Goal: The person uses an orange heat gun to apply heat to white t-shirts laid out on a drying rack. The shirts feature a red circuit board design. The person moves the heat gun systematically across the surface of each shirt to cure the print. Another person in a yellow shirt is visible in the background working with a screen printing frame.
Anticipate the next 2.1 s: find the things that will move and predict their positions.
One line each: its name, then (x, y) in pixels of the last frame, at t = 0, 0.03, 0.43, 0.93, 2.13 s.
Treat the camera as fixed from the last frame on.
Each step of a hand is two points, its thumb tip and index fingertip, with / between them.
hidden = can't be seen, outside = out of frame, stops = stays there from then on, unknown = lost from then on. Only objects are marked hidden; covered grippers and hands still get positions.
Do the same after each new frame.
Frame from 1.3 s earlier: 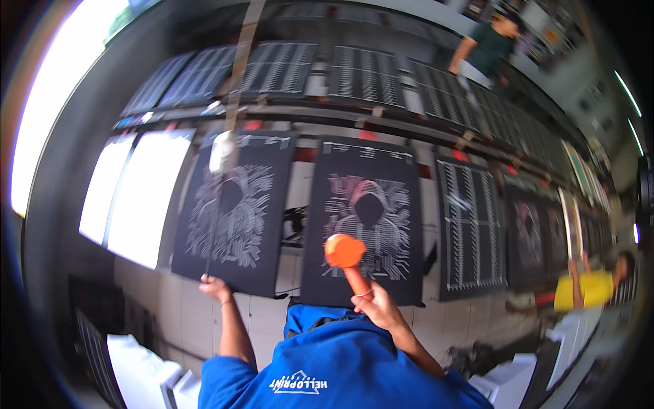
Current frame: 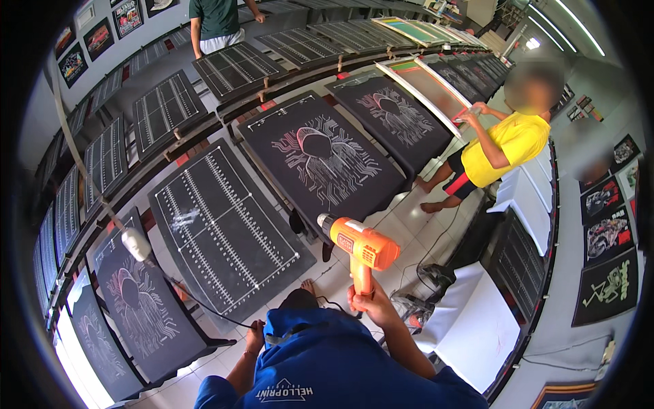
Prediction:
orange heat gun: (362, 251) (363, 243) (350, 156) (303, 101) (276, 116)
black power cord with white socket: (189, 297) (193, 293) (245, 284) (214, 277) (225, 284)
left hand: (258, 324)/(261, 328) (261, 324)/(263, 327) (259, 320)/(269, 325) (265, 322)/(268, 326) (275, 320)/(269, 323)
right hand: (353, 299)/(350, 277) (357, 292)/(353, 271) (369, 188)/(358, 188) (323, 111)/(324, 122) (297, 125)/(303, 130)

